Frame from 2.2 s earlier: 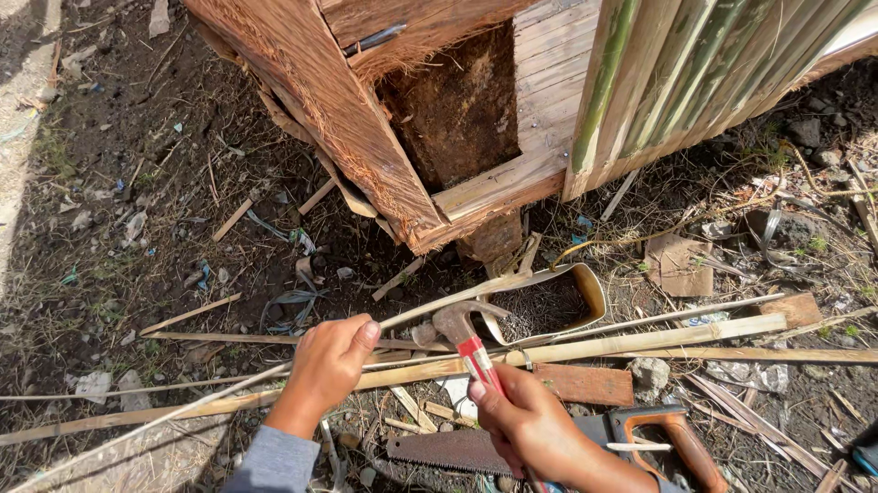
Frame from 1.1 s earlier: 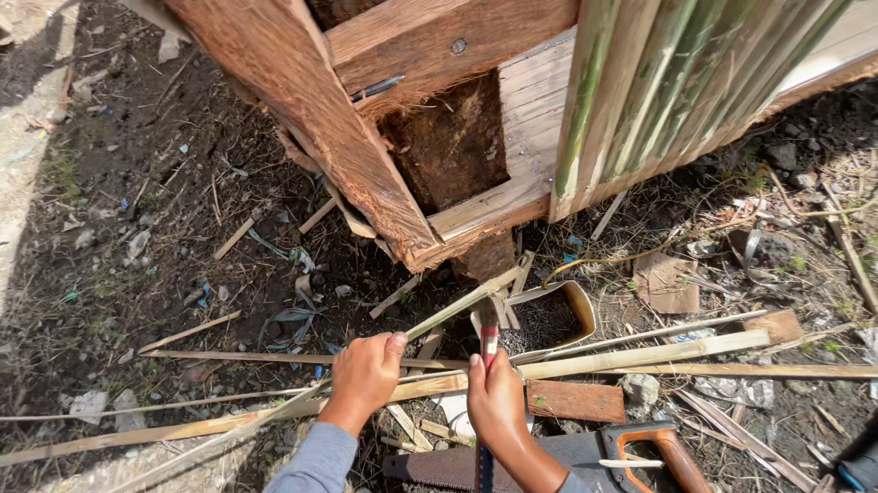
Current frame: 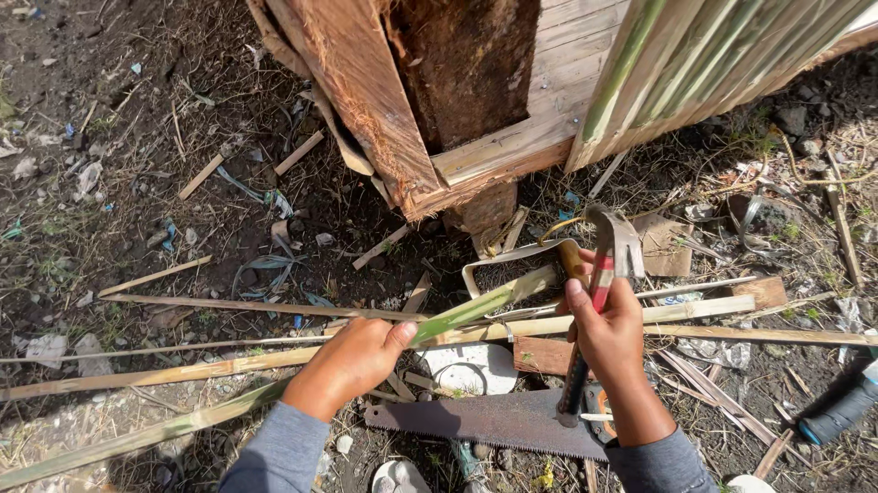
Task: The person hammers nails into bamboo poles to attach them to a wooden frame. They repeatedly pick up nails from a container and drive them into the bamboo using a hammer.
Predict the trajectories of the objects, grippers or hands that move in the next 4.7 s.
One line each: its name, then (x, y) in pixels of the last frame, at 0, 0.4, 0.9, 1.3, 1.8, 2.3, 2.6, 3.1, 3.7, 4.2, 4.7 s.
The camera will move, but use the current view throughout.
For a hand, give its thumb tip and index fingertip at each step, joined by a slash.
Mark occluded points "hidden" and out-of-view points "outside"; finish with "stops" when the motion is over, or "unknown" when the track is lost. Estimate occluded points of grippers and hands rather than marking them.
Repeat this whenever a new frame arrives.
claw hammer with red and blue handle: (601, 281) (593, 262) (612, 238) (567, 266) (548, 227) (511, 224) (525, 222) (532, 227) (535, 228) (543, 205) (547, 212)
green bamboo slat: (295, 383) (279, 345) (354, 355) (165, 175) outside outside outside outside (568, 23) (574, 117) (560, 122)
left hand: (414, 323)/(383, 359) (451, 286)/(408, 318) (519, 286)/(479, 309) (502, 259)/(494, 253) (630, 106)/outside (559, 89)/(549, 78) (615, 73)/(610, 59) (587, 54)/(578, 45) (609, 62)/(605, 48) (496, 162)/(492, 157) (505, 264)/(503, 258)
right hand: (575, 288)/(581, 268) (572, 261)/(566, 271) (590, 236)/(586, 238) (549, 247)/(541, 261) (550, 184)/(535, 190) (524, 177)/(522, 187) (526, 179)/(524, 186) (541, 172)/(544, 180) (546, 180)/(546, 186) (564, 160)/(558, 179) (558, 149)/(552, 174)

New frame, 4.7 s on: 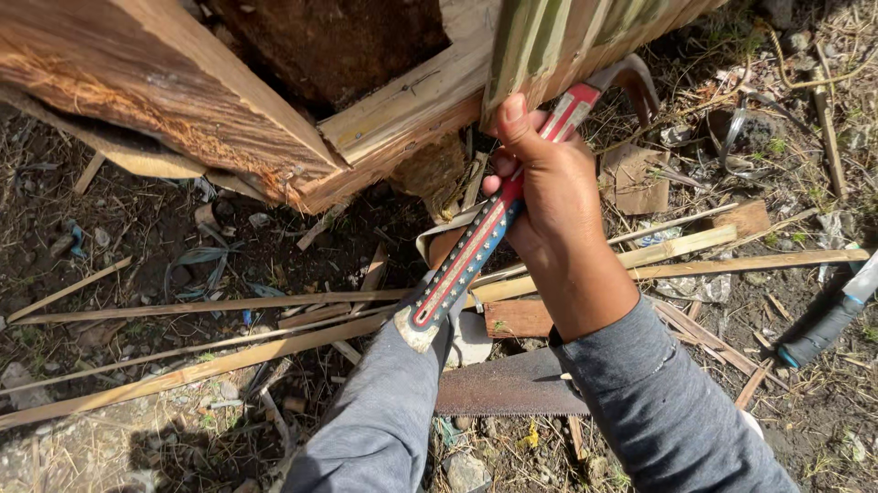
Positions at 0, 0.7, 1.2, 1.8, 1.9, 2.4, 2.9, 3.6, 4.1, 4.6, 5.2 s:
claw hammer with red and blue handle: (510, 194) (528, 189) (526, 225) (557, 297) (621, 323) (583, 355) (578, 396) (517, 279) (519, 274) (491, 282) (548, 348)
green bamboo slat: (513, 52) outside outside hidden hidden hidden hidden hidden hidden hidden hidden
left hand: (489, 240)/(486, 232) (401, 281)/(399, 263) (572, 168)/(584, 125) (596, 193)/(607, 184) (618, 189)/(633, 176) (646, 197)/(649, 190) (646, 190)/(650, 192) (628, 199)/(669, 200) (666, 90)/(586, 123) (678, 97)/(606, 132) (667, 92)/(608, 125)
right hand: (514, 97)/(513, 136) (523, 107)/(531, 138) (526, 135)/(524, 161) (592, 234)/(559, 246) (637, 288)/(611, 261) (547, 425)/(483, 376) (545, 435)/(473, 383) (503, 321)/(435, 321) (503, 319)/(439, 321) (465, 333)/(405, 338) (521, 389)/(454, 364)

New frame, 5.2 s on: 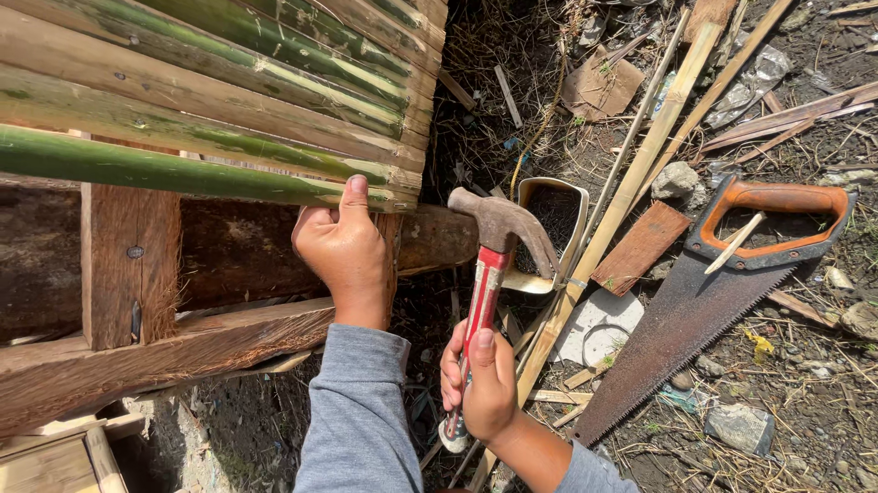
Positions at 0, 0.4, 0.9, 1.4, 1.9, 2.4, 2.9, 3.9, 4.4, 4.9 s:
claw hammer with red and blue handle: (486, 290) (508, 305) (545, 323) (440, 272) (441, 278) (520, 266) (576, 259) (406, 245) (347, 262) (391, 279)
green bamboo slat: (206, 177) (189, 175) (158, 166) (154, 159) (148, 165) (192, 158) (192, 158) outside outside (0, 120)
left hand: (356, 178)/(362, 203) (355, 175)/(360, 208) (355, 169)/(358, 192) (357, 175)/(348, 173) (355, 183)/(351, 192) (378, 234)/(339, 227) (540, 256)/(541, 261) (185, 159)/(178, 119) (213, 188)/(196, 147) (216, 180)/(215, 164)
right hand: (483, 324)/(452, 345) (478, 335)/(446, 351) (495, 342)/(456, 340) (450, 327)/(428, 346) (461, 325)/(436, 338) (516, 299)/(500, 313) (569, 299)/(563, 307) (411, 323)/(402, 320) (373, 336)/(370, 348) (379, 354)/(372, 354)

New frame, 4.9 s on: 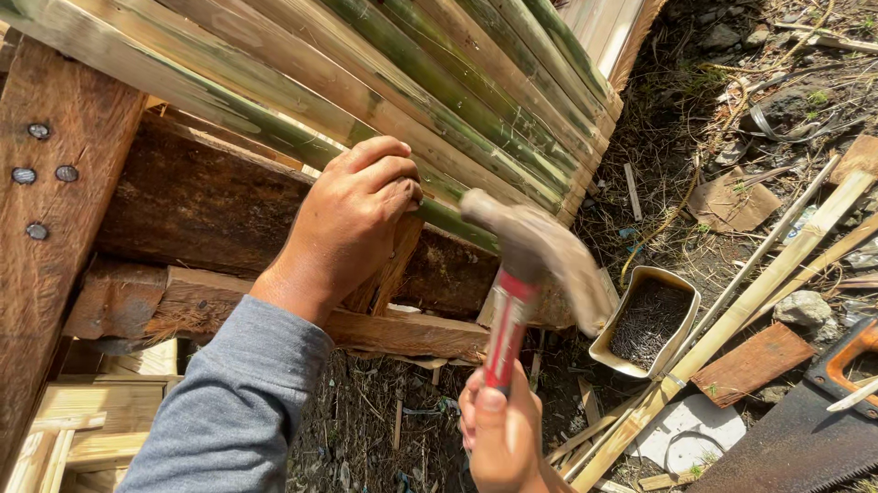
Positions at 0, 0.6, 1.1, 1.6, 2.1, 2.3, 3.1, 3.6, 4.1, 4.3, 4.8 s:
claw hammer with red and blue handle: (510, 315) (536, 302) (500, 307) (484, 325) (548, 455) (462, 312) (600, 404) (479, 301) (625, 408) (520, 264) (491, 304)
green bamboo slat: (261, 126) (221, 120) (220, 123) (228, 145) (227, 151) (227, 131) (215, 131) (221, 112) (230, 140) (248, 122) (270, 140)
left hand: (405, 202)/(410, 191) (386, 193)/(383, 170) (363, 178)/(334, 236) (364, 180)/(350, 232) (374, 180)/(373, 210) (378, 176)/(374, 189) (373, 170)/(366, 193) (373, 165)/(378, 191) (371, 166)/(375, 183) (375, 169)/(377, 187) (384, 172)/(385, 190)
right hand: (496, 379)/(473, 378) (525, 383)/(498, 392) (503, 391)/(481, 404) (485, 399)/(470, 406) (485, 438)/(458, 449) (437, 384)/(425, 382) (497, 414)/(469, 402) (480, 338)/(468, 357) (515, 369)/(494, 375) (488, 335)/(479, 352) (491, 350)/(493, 362)

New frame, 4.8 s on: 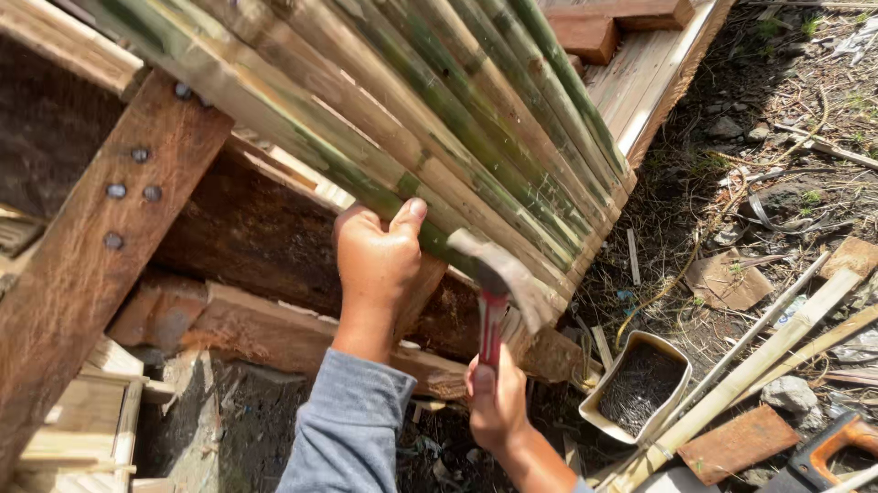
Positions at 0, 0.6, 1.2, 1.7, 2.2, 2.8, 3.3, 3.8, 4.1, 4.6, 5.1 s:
claw hammer with red and blue handle: (491, 322) (676, 362) (658, 364) (622, 302) (421, 229) (436, 227) (382, 192) (409, 248) (416, 241) (363, 242) (408, 233)
green bamboo slat: (309, 148) (432, 236) (432, 236) (432, 236) (298, 148) (319, 153) (310, 148) (274, 146) (266, 137) (255, 148) (259, 147)
left hand: (418, 194)/(416, 209) (594, 364)/(595, 364) (604, 363)/(601, 365) (542, 360)/(536, 339) (167, 93)/(152, 77) (207, 93)/(206, 98) (186, 100)/(195, 103) (66, 10)/(44, 73) (70, 17)/(74, 38) (54, 29)/(71, 31) (46, 16)/(69, 20)
right hand: (488, 365)/(487, 376) (677, 415)/(675, 401) (685, 411)/(668, 426) (643, 366)/(598, 371) (439, 324)/(427, 312) (421, 339)/(400, 324) (401, 312)/(401, 334) (428, 343)/(420, 360) (434, 342)/(428, 362) (396, 370)/(385, 383) (397, 379)/(379, 375)

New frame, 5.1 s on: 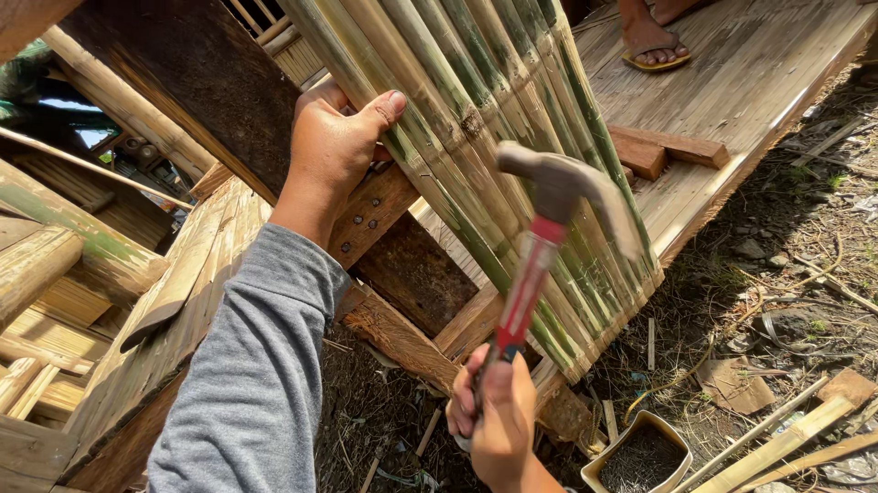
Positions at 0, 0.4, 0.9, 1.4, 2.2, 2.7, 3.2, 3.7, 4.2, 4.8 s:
claw hammer with red and blue handle: (532, 274) (658, 343) (675, 340) (469, 222) (475, 273) (462, 277) (527, 296) (585, 283) (662, 428) (659, 406)
green bamboo slat: (425, 181) (421, 184) (426, 179) (470, 203) (464, 248) (462, 251) (451, 239) (529, 279) stops
small metal nail: hidden hidden hidden (418, 178) (415, 225) hidden hidden hidden hidden hidden
left hand: (399, 95)/(398, 95) (385, 95)/(384, 92) (384, 100)/(381, 104) (398, 115)/(383, 99) (404, 156)/(382, 136) (401, 164)/(386, 155) (389, 164)/(372, 159) (520, 327)/(518, 317) (602, 427)/(604, 428) (597, 423)/(602, 422)
right hand: (503, 361)/(471, 361) (548, 394)/(518, 365) (561, 409)/(532, 406) (508, 324)/(533, 276) (519, 262)/(563, 271) (513, 307)/(560, 323) (594, 362)/(585, 317) (650, 359)/(637, 327) (705, 473)/(710, 474) (692, 452)/(693, 452)

